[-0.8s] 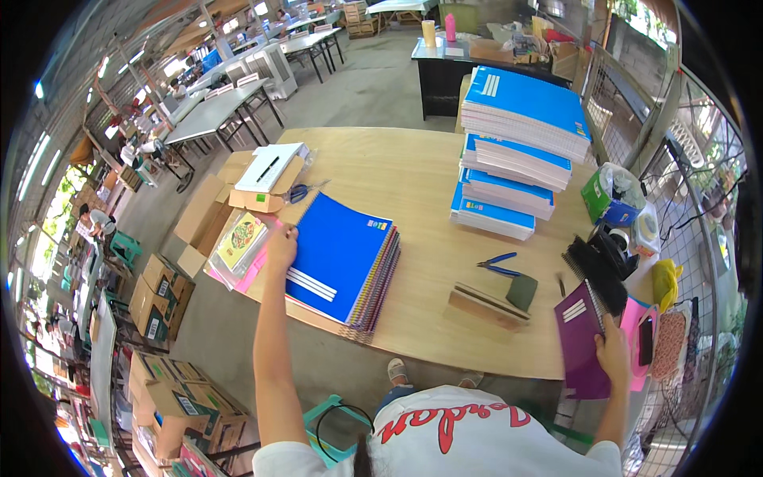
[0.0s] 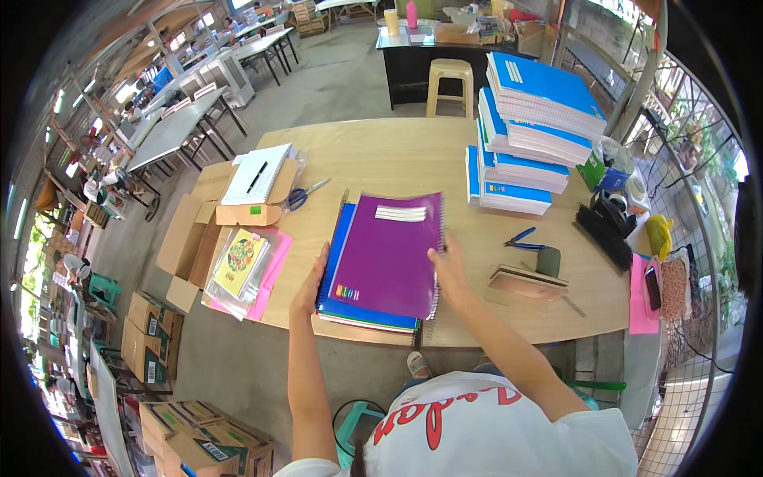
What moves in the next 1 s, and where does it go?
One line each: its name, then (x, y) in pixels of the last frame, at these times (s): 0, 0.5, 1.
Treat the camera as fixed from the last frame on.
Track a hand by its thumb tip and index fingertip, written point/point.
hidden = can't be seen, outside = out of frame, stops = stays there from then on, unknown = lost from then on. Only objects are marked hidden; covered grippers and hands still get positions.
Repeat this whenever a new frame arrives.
left hand: (317, 258)/(327, 247) (333, 274)/(325, 247) (344, 253)/(317, 214)
right hand: (433, 250)/(443, 227) (414, 261)/(430, 235) (514, 290)/(526, 257)

